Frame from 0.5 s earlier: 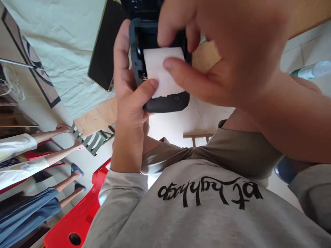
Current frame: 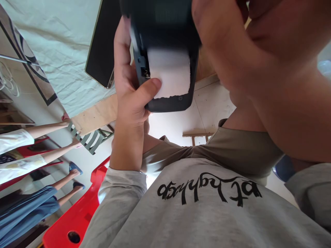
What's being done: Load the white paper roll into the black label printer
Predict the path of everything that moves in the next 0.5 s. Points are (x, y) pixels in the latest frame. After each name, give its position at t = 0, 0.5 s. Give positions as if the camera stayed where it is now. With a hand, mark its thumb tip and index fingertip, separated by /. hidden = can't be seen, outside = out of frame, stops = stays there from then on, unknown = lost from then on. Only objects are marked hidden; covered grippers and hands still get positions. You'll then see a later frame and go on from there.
white paper roll: (169, 70) (170, 94)
left hand: (151, 75)/(130, 16) (152, 61)/(125, 11)

